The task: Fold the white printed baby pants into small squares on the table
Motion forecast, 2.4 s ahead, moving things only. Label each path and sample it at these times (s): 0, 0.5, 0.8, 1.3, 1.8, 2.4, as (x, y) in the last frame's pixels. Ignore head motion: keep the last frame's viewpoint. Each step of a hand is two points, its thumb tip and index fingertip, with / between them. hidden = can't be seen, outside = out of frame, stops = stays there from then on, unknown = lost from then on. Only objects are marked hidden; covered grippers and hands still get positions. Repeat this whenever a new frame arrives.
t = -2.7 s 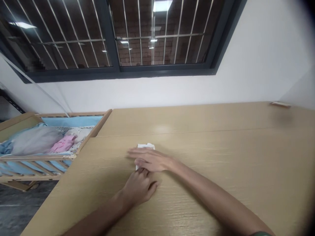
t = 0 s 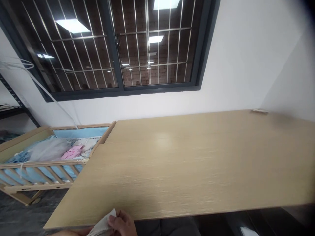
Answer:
white printed baby pants: hidden (108, 216) (126, 198) (150, 174) (152, 170) (152, 170)

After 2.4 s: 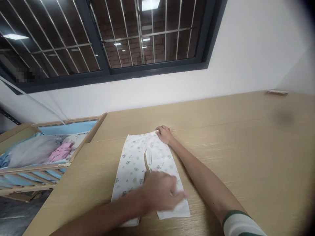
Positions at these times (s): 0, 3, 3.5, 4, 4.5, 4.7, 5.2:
white printed baby pants: (148, 172) (128, 178) (130, 180) (127, 192) (136, 167) (138, 169) (136, 164)
left hand: (174, 176)/(166, 179) (135, 228)/(132, 211) outside/(130, 231) (112, 226)/(119, 213) (127, 148)/(129, 148) (133, 159)/(131, 152) (144, 199)/(135, 183)
right hand: (157, 131)/(156, 131) (124, 142)/(121, 134) outside/(127, 233) (139, 231)/(131, 228) (139, 146)/(138, 146) (138, 147)/(137, 144) (121, 179)/(115, 167)

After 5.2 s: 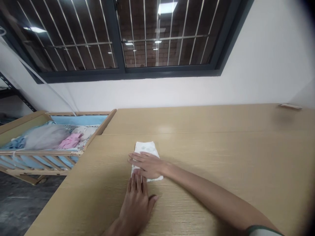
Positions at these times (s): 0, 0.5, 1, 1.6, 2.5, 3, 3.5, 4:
white printed baby pants: (147, 159) (146, 163) (146, 158) (146, 149) (144, 149) (147, 149) (146, 146) (149, 153)
left hand: (154, 193)/(145, 177) (142, 186)/(145, 177) (136, 175)/(138, 173) (135, 144)/(136, 143) (145, 157)/(139, 143) (145, 157)/(141, 144) (138, 152)/(142, 147) (143, 155)/(140, 151)
right hand: (134, 171)/(128, 160) (139, 144)/(136, 135) (156, 179)/(150, 171) (154, 140)/(154, 139) (148, 154)/(145, 143) (152, 151)/(151, 139) (154, 145)/(150, 138) (148, 142)/(149, 136)

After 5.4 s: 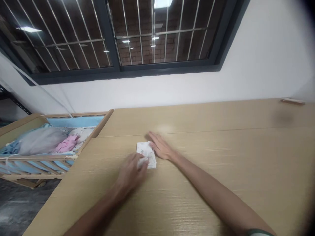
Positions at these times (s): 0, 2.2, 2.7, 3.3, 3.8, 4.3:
white printed baby pants: (147, 155) hidden outside (140, 220) (153, 183) (153, 172)

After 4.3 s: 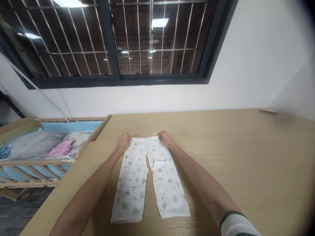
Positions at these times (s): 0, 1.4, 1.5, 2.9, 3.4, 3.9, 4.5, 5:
white printed baby pants: (149, 174) (146, 172) (144, 172) (131, 174) (133, 178) (143, 176) (142, 177) (145, 184)
left hand: (132, 137)/(130, 137) (174, 209)/(167, 225) (169, 206)/(164, 224) unknown
right hand: (160, 137)/(157, 136) (159, 134)/(160, 133) (158, 133)/(159, 131) (115, 207)/(105, 187) (126, 150)/(126, 141) (138, 144)/(135, 136) outside/(145, 228) (167, 224)/(149, 225)

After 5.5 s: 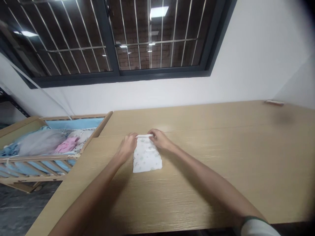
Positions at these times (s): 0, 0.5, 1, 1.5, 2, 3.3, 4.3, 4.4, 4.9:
white printed baby pants: (147, 155) (146, 154) (146, 155) (146, 155) (145, 150) (144, 142) (147, 142) (150, 145) (148, 147)
left hand: (136, 137)/(139, 138) (149, 170)/(145, 165) (150, 181)/(144, 170) (135, 172)/(139, 174) (135, 160)/(137, 159) (147, 150)/(142, 138) (140, 143)/(140, 140) (142, 144)/(142, 141) (155, 161)/(155, 153)
right hand: (151, 137)/(147, 135) (139, 155)/(134, 147) (139, 152)/(134, 144) (145, 152)/(142, 143) (157, 153)/(154, 153) (144, 146)/(144, 136) (153, 138)/(156, 131) (154, 136)/(159, 130) (149, 142)/(146, 135)

